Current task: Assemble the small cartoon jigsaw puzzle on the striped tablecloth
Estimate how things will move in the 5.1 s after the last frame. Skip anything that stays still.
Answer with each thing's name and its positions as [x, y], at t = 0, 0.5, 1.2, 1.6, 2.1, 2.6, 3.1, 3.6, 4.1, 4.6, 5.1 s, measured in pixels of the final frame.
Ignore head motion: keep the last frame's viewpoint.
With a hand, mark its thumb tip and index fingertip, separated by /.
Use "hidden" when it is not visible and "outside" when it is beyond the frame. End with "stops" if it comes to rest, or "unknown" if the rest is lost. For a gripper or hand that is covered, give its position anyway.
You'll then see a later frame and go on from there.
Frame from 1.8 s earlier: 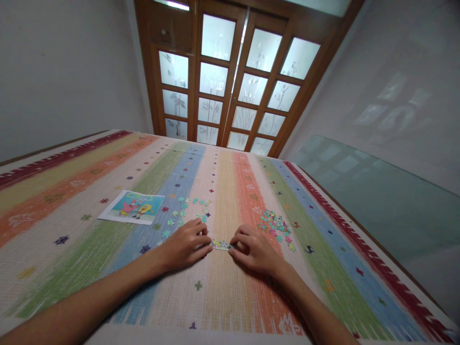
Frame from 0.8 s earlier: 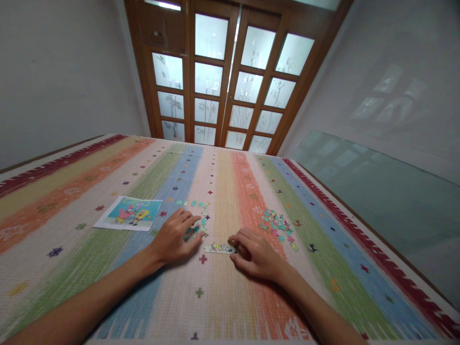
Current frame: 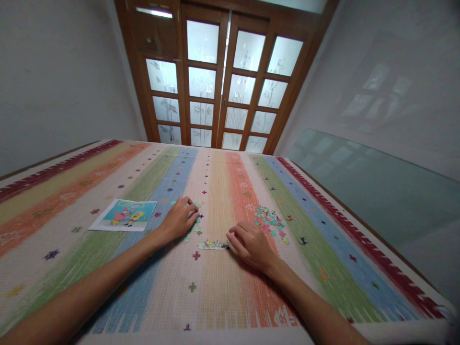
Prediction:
colorful edge puzzle piece: [199, 204] [200, 213] [229, 241] [228, 244] stops
light green edge puzzle piece: [198, 204] [198, 204] [198, 204] [198, 204] [198, 204] [198, 204] [198, 204] [198, 204] [197, 204] [202, 209] [229, 237]
left hand: [198, 213]/[198, 214] [198, 214]/[198, 215] [213, 242]/[213, 243] [203, 247]/[204, 246] [204, 247]/[204, 248] [204, 249]/[210, 249] [206, 251]/[212, 250] [200, 241]/[207, 232] [194, 209]/[197, 205] [203, 206]/[203, 207] [230, 240]/[229, 238]
right hand: [230, 234]/[231, 240] [235, 230]/[231, 236] [232, 239]/[230, 241] [234, 246]/[232, 247] [232, 246]/[232, 246] [230, 245]/[230, 247] [226, 245]/[230, 246] [225, 243]/[229, 246] [229, 237]/[230, 247] [234, 226]/[232, 234] [230, 236]/[231, 237]

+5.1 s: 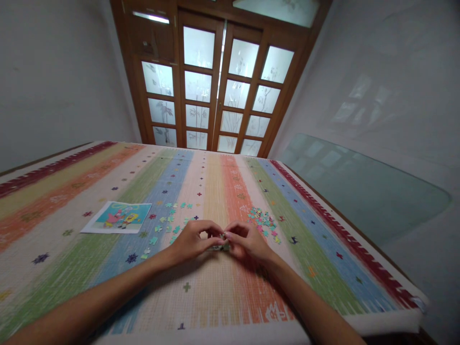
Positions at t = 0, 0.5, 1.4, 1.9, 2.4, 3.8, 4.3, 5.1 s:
light green edge puzzle piece: [223, 238] [229, 243] [228, 245] stops
left hand: [224, 240]/[223, 238] [198, 247]/[204, 251] [197, 249]/[197, 256] [197, 249]/[197, 256] [197, 245]/[196, 248] [187, 239]/[187, 242] [191, 243]/[193, 248] [192, 245]/[194, 250]
right hand: [224, 236]/[225, 237] [231, 246]/[227, 247] [232, 245]/[227, 245] [232, 246]/[231, 246] [230, 249]/[231, 248] [228, 253]/[228, 247] stops

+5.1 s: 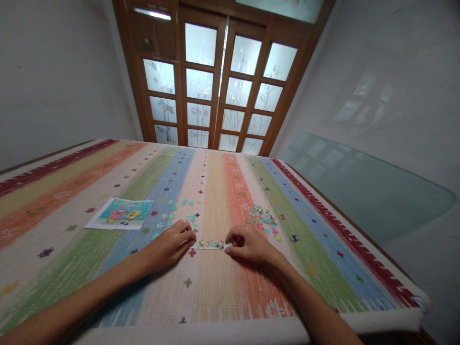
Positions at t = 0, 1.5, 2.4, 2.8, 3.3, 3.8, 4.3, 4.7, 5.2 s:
light green corner puzzle piece: hidden [174, 212] [222, 240] [235, 244] stops
left hand: [193, 241]/[194, 247] [173, 216]/[171, 216] [213, 239]/[218, 241] [198, 254]/[206, 259] [197, 255]/[204, 259] [199, 259]/[212, 254] [199, 264]/[214, 257] [198, 261]/[214, 254] [190, 249]/[200, 238]
right hand: [228, 251]/[228, 247] [226, 234]/[232, 245] [224, 243]/[223, 242] [235, 245]/[234, 247] [236, 246]/[232, 247] [233, 246]/[231, 247] [233, 248]/[230, 248] [229, 247]/[230, 249] [231, 253]/[230, 249]

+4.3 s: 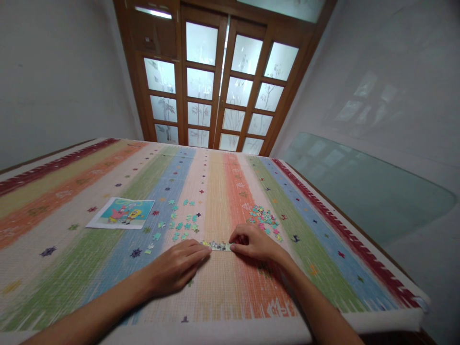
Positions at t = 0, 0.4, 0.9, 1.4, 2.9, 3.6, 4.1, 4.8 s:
left hand: [201, 263]/[216, 257] [200, 260]/[215, 254] [192, 248]/[202, 238] [187, 241]/[195, 225] [157, 214]/[164, 217] [160, 212]/[167, 208] [158, 213]/[166, 208] [160, 214]/[165, 212]
right hand: [234, 248]/[232, 248] [231, 247]/[232, 248] [232, 253]/[232, 248] [230, 245]/[233, 246] [238, 224]/[242, 235] [240, 225]/[247, 236] [240, 226]/[246, 237] [239, 228]/[243, 234]

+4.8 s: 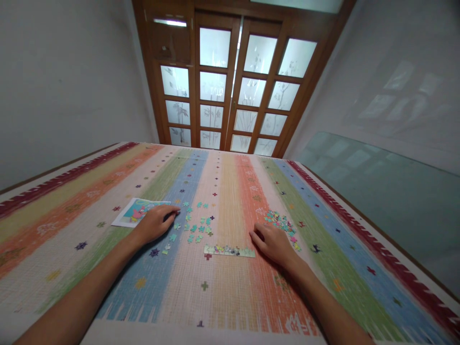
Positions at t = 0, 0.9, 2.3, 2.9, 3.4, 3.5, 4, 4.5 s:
left hand: [175, 215]/[180, 214] [180, 218]/[180, 224] [180, 219]/[181, 222] [179, 218]/[181, 222] [180, 218]/[181, 220] [180, 218]/[181, 221] [172, 222]/[180, 220] [172, 228]/[179, 223]
right hand: [253, 232]/[257, 239] [246, 235]/[267, 249] [265, 225]/[258, 235] [248, 245]/[264, 254] [245, 244]/[260, 255] [246, 244]/[260, 255] [255, 237]/[271, 251] [254, 234]/[267, 251]

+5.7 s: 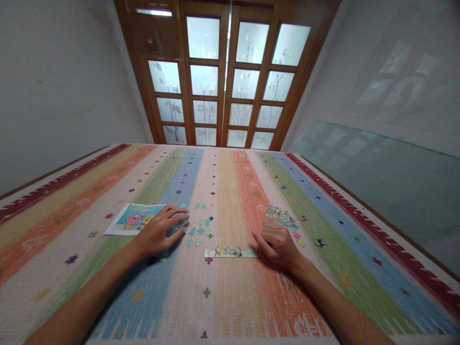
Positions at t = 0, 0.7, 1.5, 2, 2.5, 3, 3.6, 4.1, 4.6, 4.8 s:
teal puzzle piece: [198, 242] [198, 242] [199, 237] [246, 250] [253, 239] [253, 243] [254, 245] stops
left hand: [182, 228]/[190, 220] [190, 233]/[192, 233] [195, 235]/[196, 234] [241, 252]/[240, 254] [234, 271]/[243, 267] [232, 288]/[244, 275] stops
right hand: [255, 234]/[268, 252] [256, 234]/[268, 252] [255, 235]/[269, 252] [249, 257]/[249, 252] [251, 234]/[255, 240] [253, 242]/[255, 245] [254, 247]/[253, 246] [258, 249]/[253, 246] [262, 258]/[251, 246] [262, 258]/[250, 246]

